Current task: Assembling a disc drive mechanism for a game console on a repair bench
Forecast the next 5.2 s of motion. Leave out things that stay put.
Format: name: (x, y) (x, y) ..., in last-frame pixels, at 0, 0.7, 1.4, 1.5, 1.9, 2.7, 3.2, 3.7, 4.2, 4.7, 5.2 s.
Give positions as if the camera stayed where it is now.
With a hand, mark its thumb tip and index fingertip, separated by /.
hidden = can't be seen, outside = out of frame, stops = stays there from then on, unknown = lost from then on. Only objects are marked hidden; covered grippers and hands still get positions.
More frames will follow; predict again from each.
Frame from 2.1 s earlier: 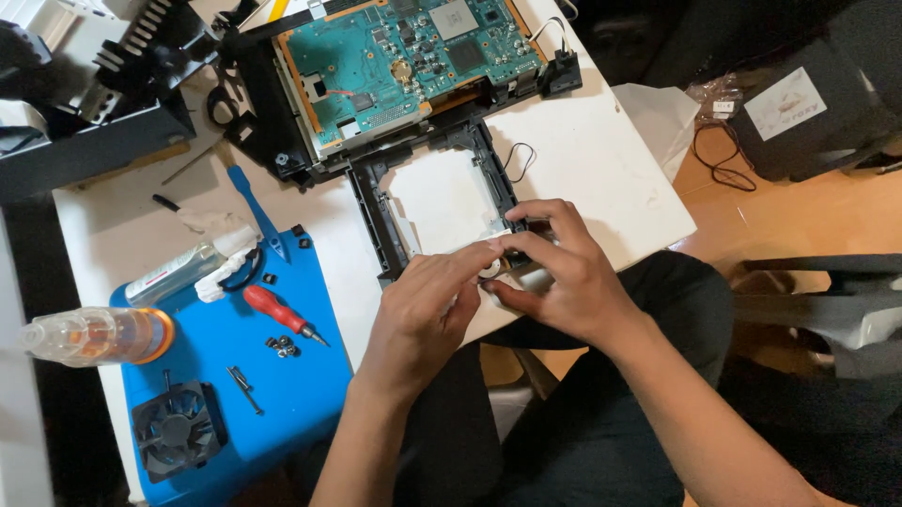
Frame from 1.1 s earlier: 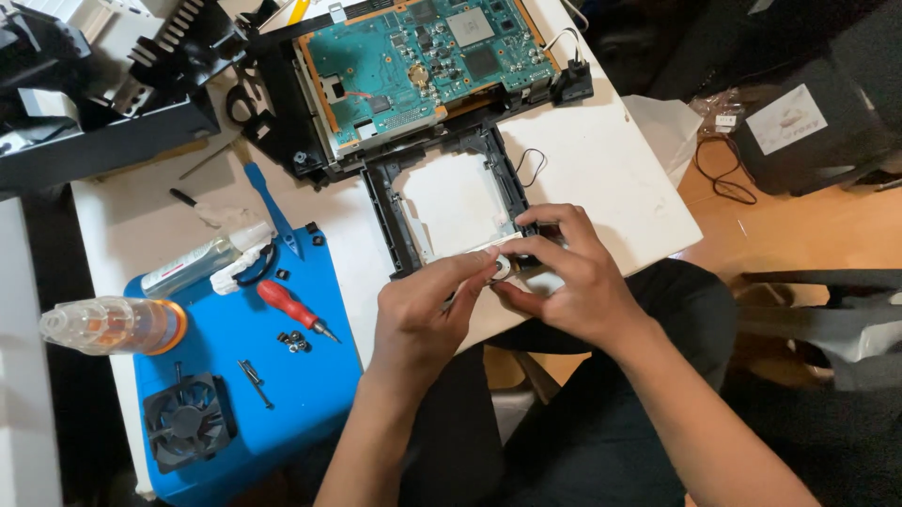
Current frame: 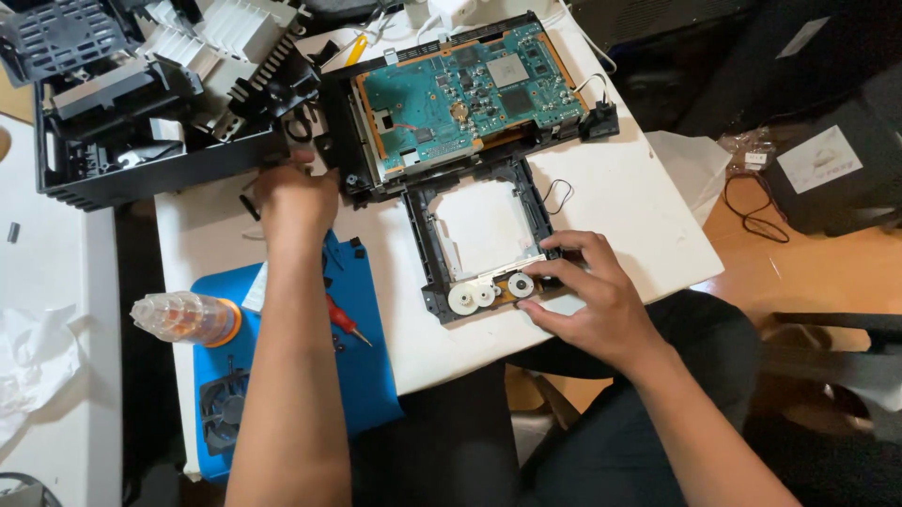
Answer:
black plastic gear cover plate: (324, 152) (367, 246) (416, 266) (407, 268) (482, 298) (500, 283) stops
left hand: (343, 177)/(317, 167) (364, 271)/(364, 264) (416, 297)/(415, 286) (410, 296)/(407, 283) (498, 314)/(499, 304) (468, 309)/(450, 273) (474, 317)/(449, 280) (474, 316)/(451, 276) (471, 316)/(452, 278) (470, 320)/(452, 279) (471, 318)/(458, 274)
right hand: (527, 301)/(528, 272) (528, 300)/(529, 271) (524, 304)/(529, 271) (528, 308)/(537, 265) (532, 304)/(534, 279) (548, 289)/(541, 263) (539, 295)/(538, 277) (541, 292)/(539, 279) (540, 293)/(527, 279) stops

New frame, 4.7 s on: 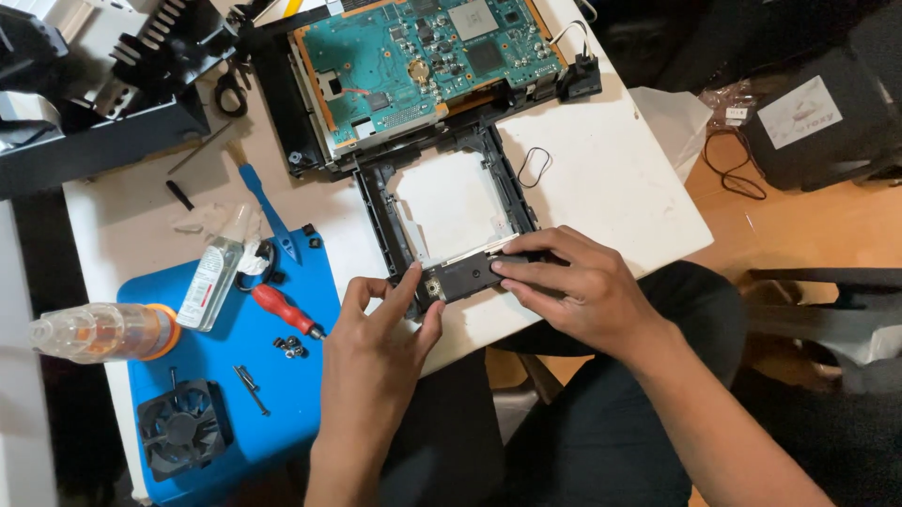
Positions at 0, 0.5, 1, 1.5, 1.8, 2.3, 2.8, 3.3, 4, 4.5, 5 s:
black plastic gear cover plate: (465, 276) (466, 276) (467, 294) (467, 308) (468, 317) (474, 330) (472, 330) (472, 335) (502, 252) (583, 186) (556, 204)
left hand: (438, 313)/(416, 269) (439, 311)/(421, 263) (434, 312)/(423, 296) (447, 340)/(437, 330) (447, 350)/(443, 346) (444, 352)/(435, 350) (437, 360)/(439, 352) (439, 363)/(436, 354) (368, 305)/(370, 246) (489, 244)/(492, 231) (468, 304)/(446, 264)
right hand: (509, 282)/(496, 266) (508, 284)/(497, 267) (515, 281)/(506, 272) (526, 262)/(523, 251) (481, 274)/(478, 264) (485, 278)/(493, 278) (491, 276)/(496, 267) (494, 275)/(498, 269) (520, 273)/(503, 257) (578, 203)/(581, 189) (578, 242)/(585, 197)

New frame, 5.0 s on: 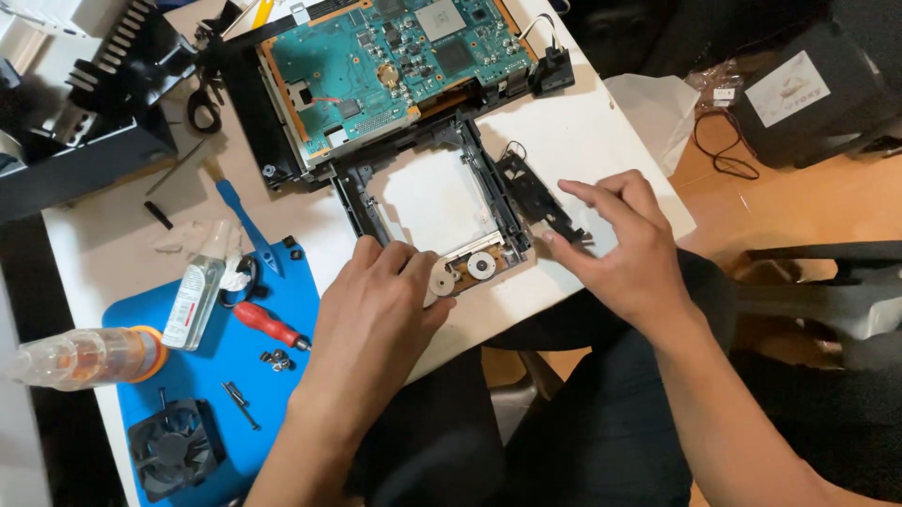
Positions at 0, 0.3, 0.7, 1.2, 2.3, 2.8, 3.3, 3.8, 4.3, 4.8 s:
left hand: (452, 304)/(428, 266) (459, 302)/(428, 261) (456, 309)/(429, 267) (466, 279)/(451, 276) (487, 273)/(469, 277) (479, 278)/(459, 286) (471, 276)/(466, 272) (488, 275)/(468, 285) (482, 280)/(466, 276) (478, 288)/(462, 277)
right hand: (560, 236)/(564, 191) (531, 319)/(501, 304) (516, 288)/(487, 285) (517, 286)/(481, 282) (529, 281)/(490, 283) (542, 281)/(500, 286) (530, 286)/(491, 286) (533, 282)/(498, 283) (522, 285)/(484, 292) (505, 280)/(488, 294)

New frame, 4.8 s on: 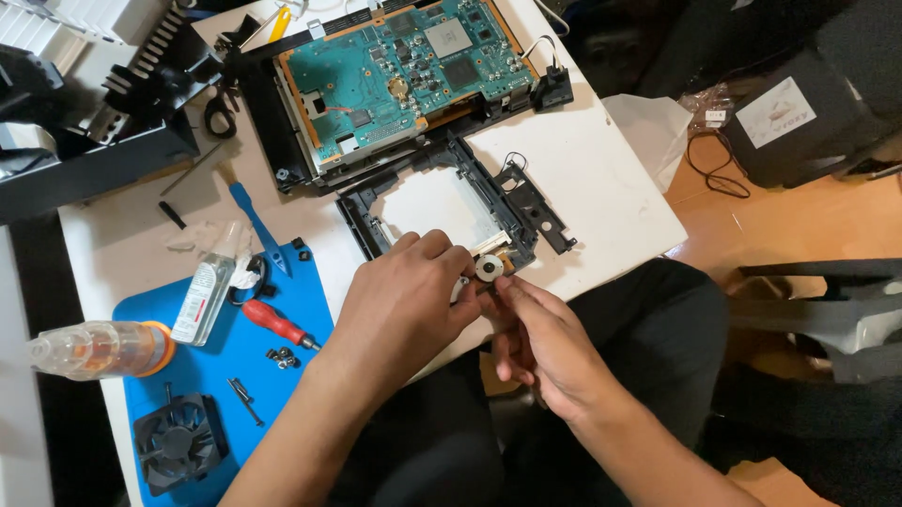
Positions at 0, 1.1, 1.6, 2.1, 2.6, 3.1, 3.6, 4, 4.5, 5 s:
black disc drive frame: (435, 220) (433, 219) (432, 226) (428, 225) (421, 229) stops
small white plastic gear: (459, 287) hidden (413, 335) (413, 335) (413, 335) (410, 346) (431, 289) stops
left hand: (478, 287)/(463, 277) (469, 273)/(459, 277) (350, 299)/(354, 294) (373, 355)/(375, 333) (399, 358)/(411, 332) (390, 354)/(392, 341) (388, 348)/(387, 336) (387, 348)/(389, 336) (385, 347)/(385, 338) (379, 345)/(377, 324)
right hand: (504, 281)/(487, 294) (493, 291)/(478, 301) (490, 292)/(471, 298) (499, 318)/(489, 284) (491, 334)/(480, 292) (424, 365)/(417, 347) (430, 306)/(432, 281) (430, 301)/(430, 285) (463, 243)/(458, 230) (515, 160)/(511, 159)

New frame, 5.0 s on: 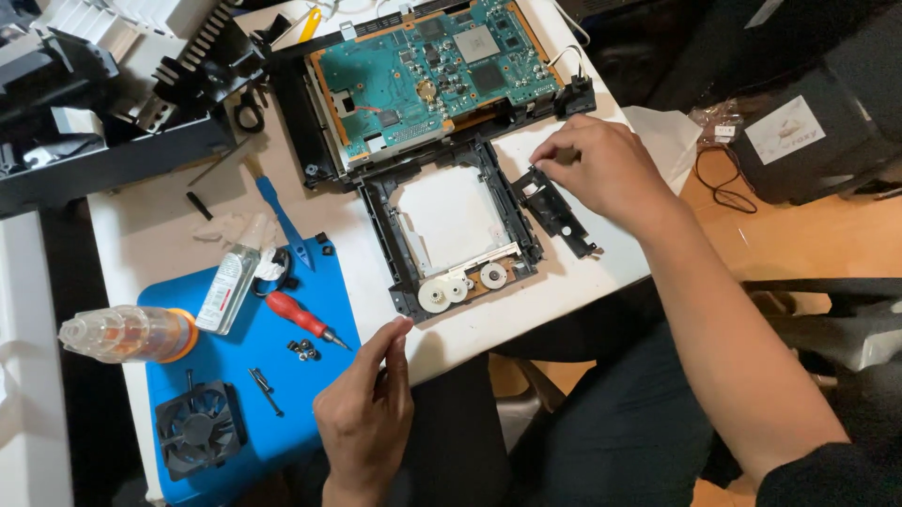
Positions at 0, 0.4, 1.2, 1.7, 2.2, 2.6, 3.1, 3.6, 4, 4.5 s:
thin black rubber belt: (536, 166) (542, 140) (500, 254) (480, 325) (464, 302) (465, 305) (459, 286) stops
left hand: (404, 343)/(403, 322) (415, 348)/(404, 347) (371, 360)/(397, 382) (429, 317)/(435, 322) (442, 301)/(445, 308) (444, 306)/(439, 310) (422, 298)/(417, 314) (422, 297)/(418, 297) (420, 300)/(434, 284) (420, 294)/(429, 283)
right hand: (540, 167)/(535, 166) (554, 134)/(552, 137) (519, 257)/(508, 240) (492, 313)/(482, 299) (487, 291)/(481, 280) (492, 302)/(486, 295) (508, 274)/(502, 270) (508, 271)/(496, 272) (510, 276)/(492, 273) (491, 280)/(489, 268)

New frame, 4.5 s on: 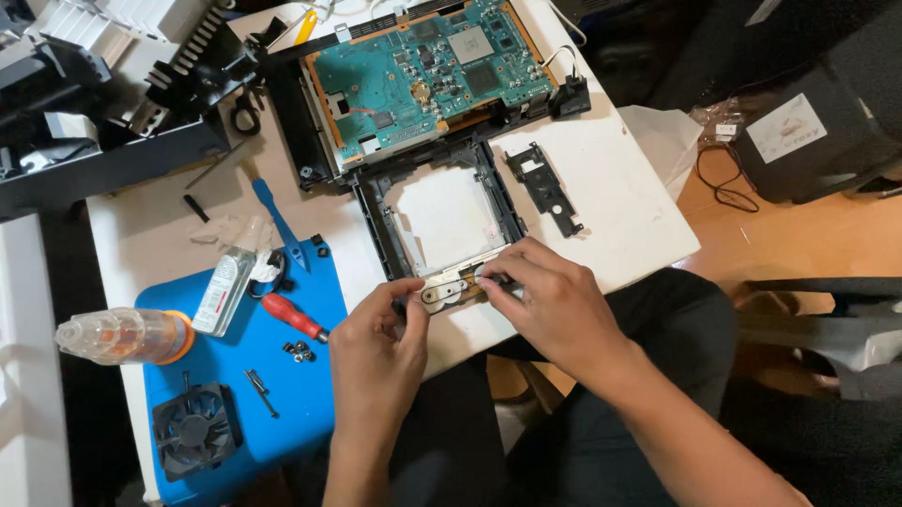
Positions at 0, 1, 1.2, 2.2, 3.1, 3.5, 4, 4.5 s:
black plastic gear cover plate: (544, 189) (532, 163) (523, 220) (416, 274) (511, 253) (478, 277) (466, 282) (463, 284)
left hand: (414, 297)/(424, 287) (572, 212)/(545, 218) (453, 233)/(464, 252) (353, 304)/(357, 325) (447, 307)/(458, 292) (449, 268)/(448, 285) (454, 318)/(413, 252) (446, 318)/(420, 267)
right hand: (486, 283)/(484, 271) (496, 302)/(515, 312) (498, 284)/(503, 275) (496, 295)/(492, 279) (489, 314)/(522, 282) (497, 308)/(503, 259) (501, 295)/(485, 251) (495, 299)/(480, 253)

